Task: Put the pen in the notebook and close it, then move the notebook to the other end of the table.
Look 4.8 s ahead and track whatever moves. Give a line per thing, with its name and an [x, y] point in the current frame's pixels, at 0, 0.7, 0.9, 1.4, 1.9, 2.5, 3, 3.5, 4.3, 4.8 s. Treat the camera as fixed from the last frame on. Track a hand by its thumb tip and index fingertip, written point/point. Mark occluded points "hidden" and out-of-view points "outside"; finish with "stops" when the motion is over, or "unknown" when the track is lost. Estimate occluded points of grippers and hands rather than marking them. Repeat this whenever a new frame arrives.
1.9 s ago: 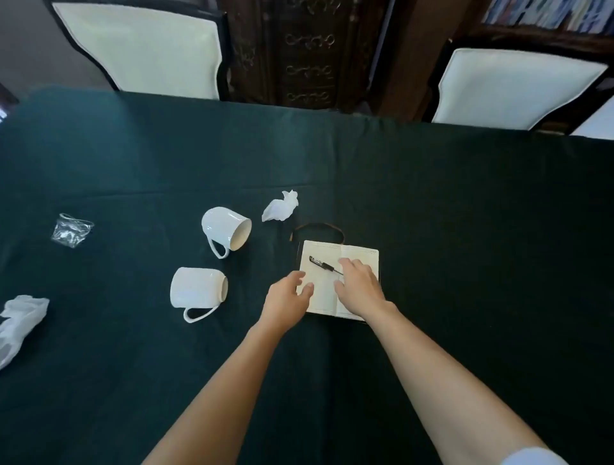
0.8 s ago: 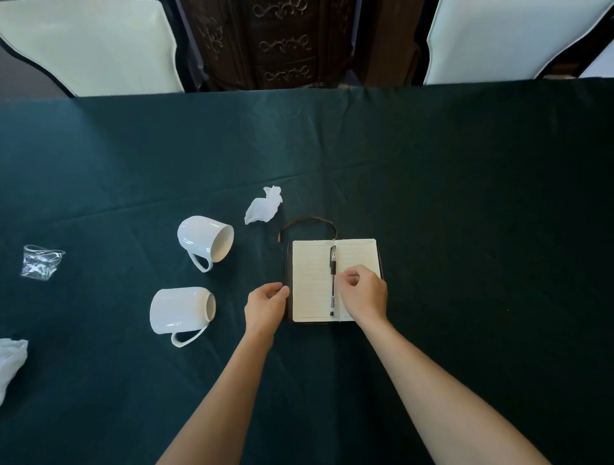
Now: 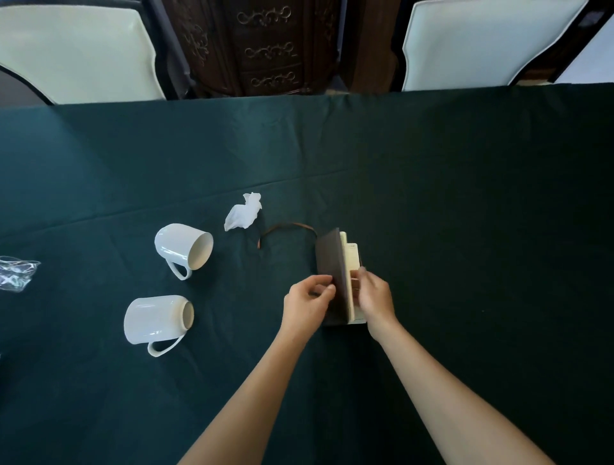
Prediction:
brown notebook: [338, 278] [346, 281] [348, 279] [338, 330] [340, 452] outside outside outside outside outside
left hand: [329, 286]/[332, 279] [345, 289]/[323, 279] [349, 292]/[329, 277] [334, 354]/[329, 337] outside/[323, 450] outside outside outside outside outside
right hand: [359, 268]/[344, 277] [361, 287]/[370, 278] [359, 286]/[361, 284] [354, 344]/[351, 334] outside outside outside unknown

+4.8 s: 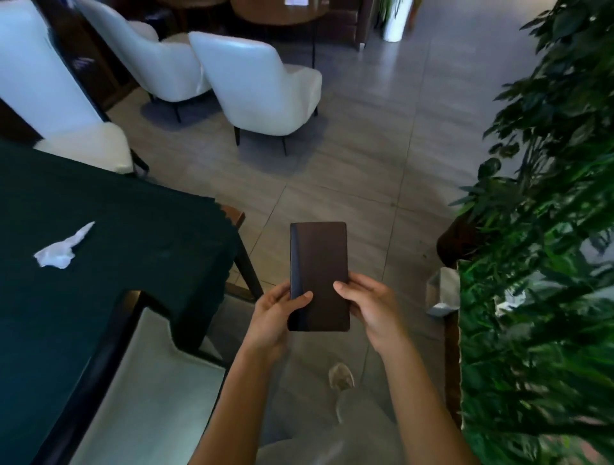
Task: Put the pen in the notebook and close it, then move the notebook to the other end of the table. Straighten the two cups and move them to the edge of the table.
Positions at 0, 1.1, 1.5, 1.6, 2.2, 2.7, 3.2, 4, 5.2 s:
brown notebook: [319, 276] [172, 191] [124, 197] [106, 192] [162, 224] [164, 221] [161, 220] [161, 220] hidden
left hand: [312, 294]/[309, 282] [176, 205]/[173, 204] [134, 210]/[124, 212] [118, 208]/[104, 210] [165, 231]/[156, 243] [172, 232]/[149, 242] [172, 235]/[151, 230] [35, 253]/outside unknown
right hand: [334, 287]/[333, 274] [186, 189]/[185, 182] [140, 190]/[137, 187] [126, 186]/[121, 182] [174, 220]/[176, 218] [177, 220]/[166, 208] [175, 221]/[161, 215] [57, 263]/[29, 251] unknown

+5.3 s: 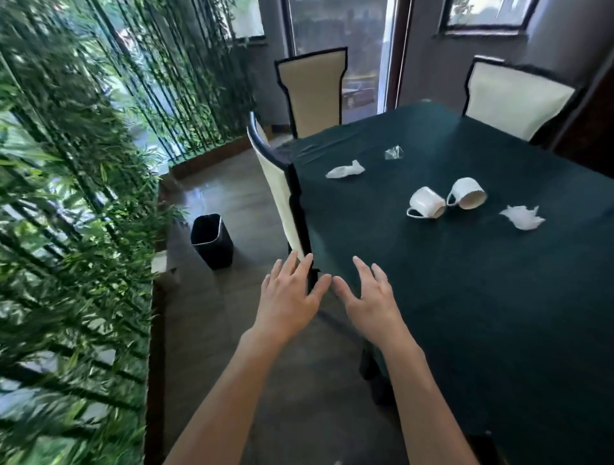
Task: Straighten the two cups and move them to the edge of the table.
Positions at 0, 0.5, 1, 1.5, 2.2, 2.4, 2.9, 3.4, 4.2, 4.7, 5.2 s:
white mug: [427, 202] [427, 202] [427, 202] [427, 202] [427, 201] [425, 196] [415, 190] [407, 199] stops
left hand: [326, 276]/[309, 252] [333, 220]/[328, 217] [352, 188]/[354, 191] [404, 180]/[405, 189] [414, 194]/[418, 203] [412, 191]/[416, 201] [400, 189]/[407, 185] [392, 200]/[397, 194] [419, 176]/[427, 175] [467, 177]/[478, 180] [464, 180]/[475, 178]
right hand: [336, 276]/[356, 255] [342, 220]/[358, 215] [365, 189]/[378, 190] [423, 186]/[433, 186] [415, 213]/[434, 195] [415, 204]/[434, 190] [402, 193]/[427, 187] [396, 203]/[418, 194] [439, 205]/[457, 203] [466, 190]/[466, 193] [468, 185]/[466, 193]

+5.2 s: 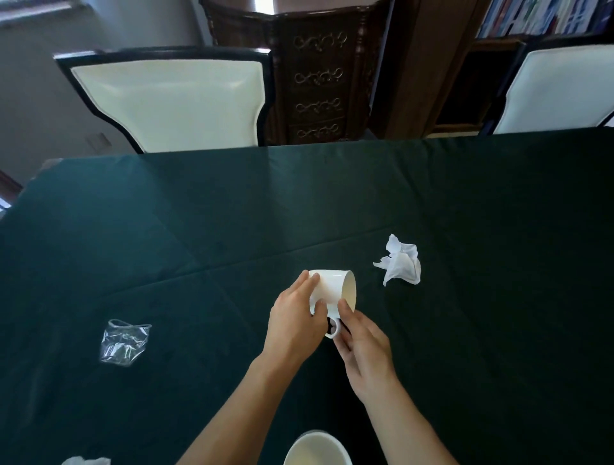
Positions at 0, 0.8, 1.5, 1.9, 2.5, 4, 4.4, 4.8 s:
white mug: [318, 451] [318, 451] [318, 451] [318, 451] outside hidden hidden hidden
white mug: [330, 292] [409, 406] outside outside outside hidden hidden hidden
left hand: [320, 302]/[318, 276] [397, 445]/[377, 392] outside/[392, 451] outside outside unknown
right hand: [336, 306]/[334, 307] [406, 461]/[432, 386] outside/[430, 455] outside/[443, 460] outside unknown

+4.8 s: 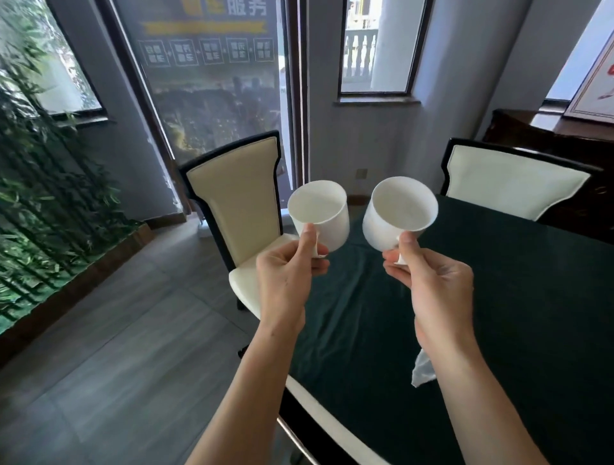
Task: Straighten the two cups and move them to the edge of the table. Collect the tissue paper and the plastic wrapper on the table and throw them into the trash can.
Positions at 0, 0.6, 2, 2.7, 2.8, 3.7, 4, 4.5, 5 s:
white mug: [319, 215] [295, 216] [302, 302] stops
white mug: [400, 213] [354, 230] [334, 317] [332, 318] [331, 318] [326, 317] stops
long twisted white tissue: [422, 369] [422, 369] [422, 369] [422, 369] [422, 369] [422, 369] [422, 369] [411, 339] [401, 305]
left hand: [309, 226]/[326, 252] [287, 225]/[290, 238] [295, 315]/[296, 321] [296, 314]/[296, 319] [295, 314]/[296, 318] [360, 257]/[360, 263] [400, 284]/[403, 300] [410, 317]/[405, 318] [403, 300]/[406, 303]
right hand: [407, 234]/[389, 255] [345, 250]/[335, 256] [321, 331]/[312, 332] [319, 330]/[312, 332] [320, 329]/[313, 333] [426, 341]/[425, 339] [441, 359]/[460, 363] [416, 345]/[414, 337] [434, 295]/[440, 291]

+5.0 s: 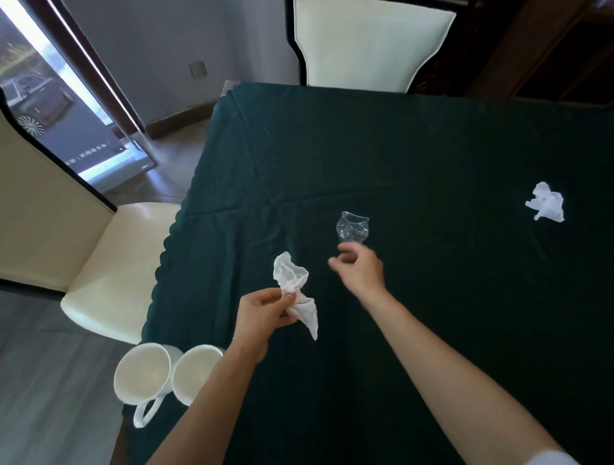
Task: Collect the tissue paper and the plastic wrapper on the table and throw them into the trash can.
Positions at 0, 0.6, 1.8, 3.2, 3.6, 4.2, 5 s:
long twisted white tissue: [296, 292] [291, 283] outside [529, 241] outside hidden hidden
clear plastic wrapper: [352, 227] [334, 230] outside [544, 229] outside outside outside
crumpled white tissue: [546, 202] [546, 202] [546, 202] [544, 198] outside outside outside
left hand: [294, 296]/[299, 298] [285, 282]/[292, 279] outside [540, 232]/[535, 241] outside outside outside
right hand: [330, 261]/[336, 248] [337, 231]/[342, 227] outside [557, 206]/[551, 203] outside outside outside

